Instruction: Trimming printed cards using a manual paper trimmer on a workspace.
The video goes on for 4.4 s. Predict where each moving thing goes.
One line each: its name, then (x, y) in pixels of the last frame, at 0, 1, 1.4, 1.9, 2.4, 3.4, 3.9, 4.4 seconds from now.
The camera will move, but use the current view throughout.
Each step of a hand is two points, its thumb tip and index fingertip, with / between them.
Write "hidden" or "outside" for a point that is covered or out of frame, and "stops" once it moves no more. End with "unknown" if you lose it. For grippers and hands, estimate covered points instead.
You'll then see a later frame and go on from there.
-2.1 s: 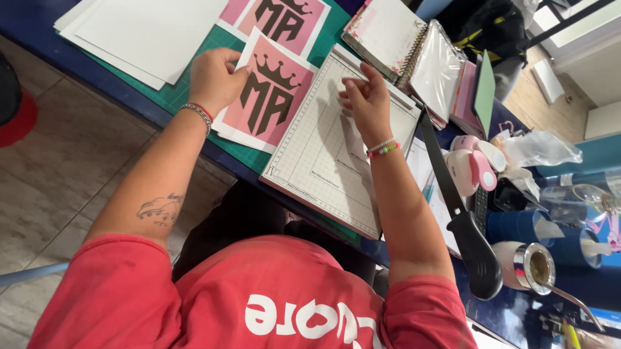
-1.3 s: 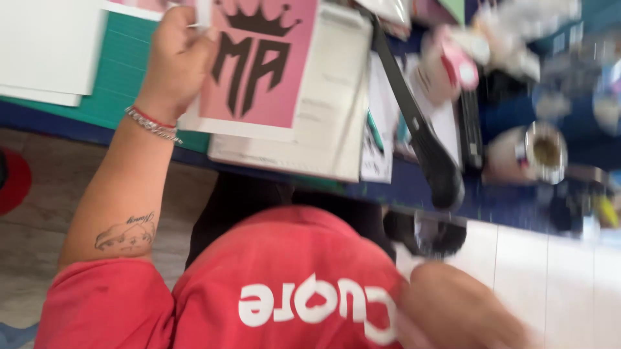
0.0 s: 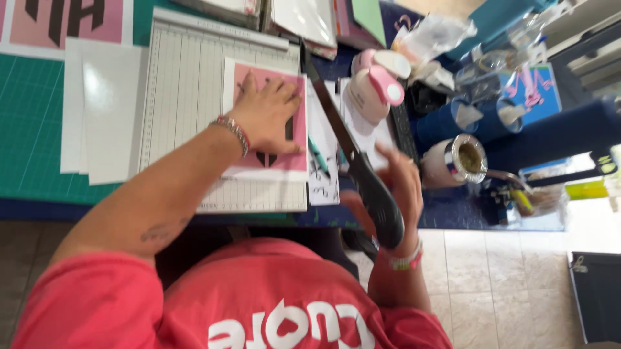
pink printed card with crown and MA logo: (266, 120) (268, 115) (268, 114) (268, 115) (268, 115) (271, 123) (269, 135) hidden
paper trimmer blade arm with black handle: (353, 157) (336, 162) (334, 165) (333, 165) (332, 165) stops
right hand: (342, 199)/(390, 153) (341, 210)/(359, 200) (342, 212)/(356, 205) (342, 213)/(356, 206) (338, 212)/(352, 207) stops

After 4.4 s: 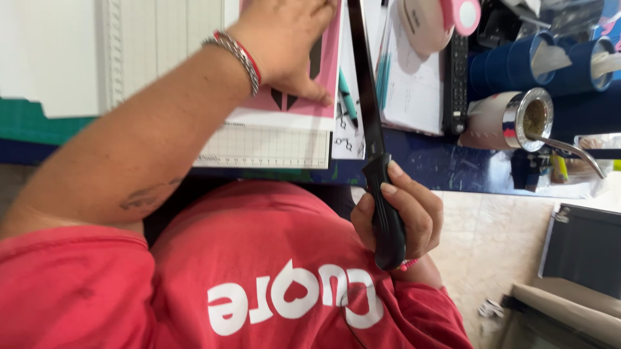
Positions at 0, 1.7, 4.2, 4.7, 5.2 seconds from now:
paper trimmer blade arm with black handle: (373, 138) (347, 148) (362, 146) stops
right hand: (369, 195)/(391, 189) (334, 196)/(350, 196) (350, 195)/(368, 195) stops

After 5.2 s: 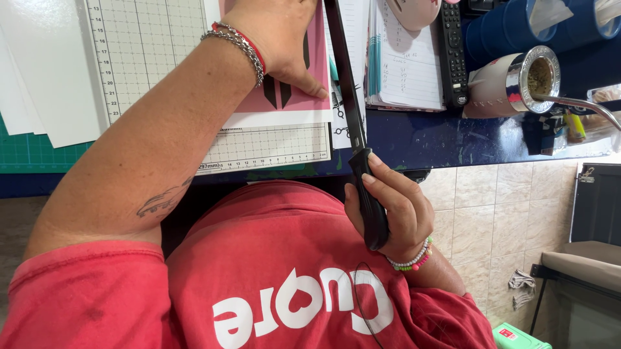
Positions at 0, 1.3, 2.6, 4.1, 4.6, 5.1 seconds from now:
pink printed card with crown and MA logo: (277, 53) (280, 69) (277, 71) (277, 91) (276, 97) (255, 47)
paper trimmer blade arm with black handle: (356, 132) (352, 136) (350, 139) (337, 148) (327, 152) (368, 132)
left hand: (325, 102)/(313, 2) (323, 104)/(293, 39) (321, 106)/(295, 39) (324, 103)/(300, 85) (324, 105)/(296, 91) (316, 99)/outside
right hand: (350, 184)/(367, 182) (345, 183)/(363, 181) (343, 185)/(361, 182) (326, 190)/(346, 189) (314, 188)/(326, 185) (365, 185)/(396, 179)

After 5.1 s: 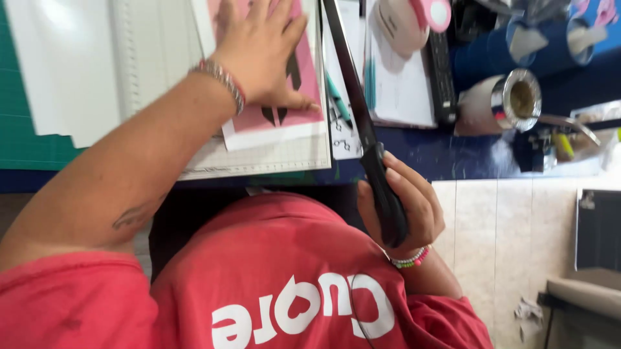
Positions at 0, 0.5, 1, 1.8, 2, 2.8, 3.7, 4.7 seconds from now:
pink printed card with crown and MA logo: (267, 63) (221, 74) (252, 63) (260, 64) (259, 64) (259, 62) (258, 64) (259, 74)
paper trimmer blade arm with black handle: (367, 134) (374, 121) (376, 117) (358, 129) (356, 131) stops
left hand: (320, 110)/(301, 18) (292, 116)/(289, 100) (327, 92)/(322, 51) (336, 83)/(327, 34) (336, 83)/(326, 34) (335, 79)/(326, 32) stops
right hand: (364, 182)/(392, 176) (375, 174)/(405, 164) (383, 173)/(408, 161) (357, 180)/(372, 178) (356, 179)/(369, 178) (352, 179)/(364, 178) stops

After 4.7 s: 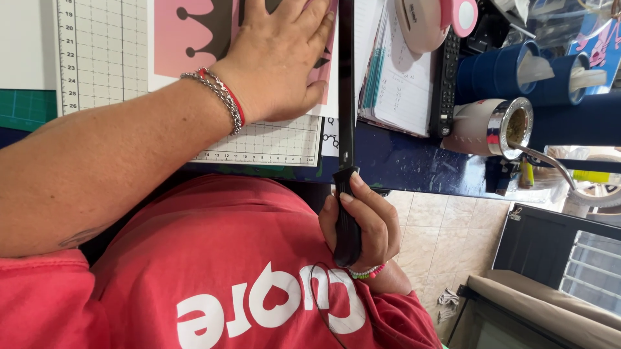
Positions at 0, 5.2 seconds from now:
paper trimmer blade arm with black handle: (346, 145) (333, 149)
right hand: (333, 194)/(347, 200) (313, 192)/(332, 198)

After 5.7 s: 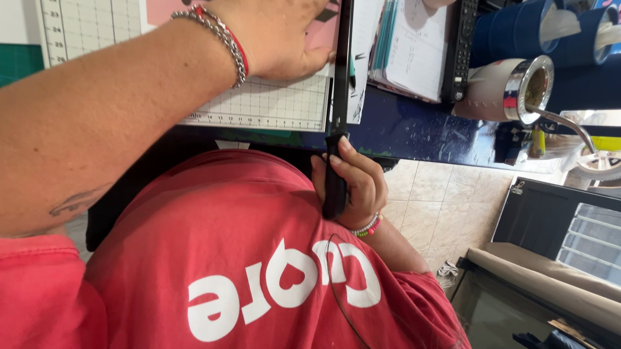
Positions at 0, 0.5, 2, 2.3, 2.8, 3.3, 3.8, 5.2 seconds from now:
pink printed card with crown and MA logo: hidden hidden (247, 21) (274, 13) (282, 6) (283, 4) (283, 5) (280, 37)
paper trimmer blade arm with black handle: (339, 114) (358, 114) (411, 98) (401, 95) (374, 108) (368, 103) (365, 103) (362, 116)
right hand: (314, 160)/(336, 165) (339, 163)/(361, 166) (395, 158)/(444, 158) (384, 159)/(426, 160) (362, 164)/(385, 170) (353, 164)/(375, 171) (350, 162)/(370, 171) (345, 161)/(368, 169)

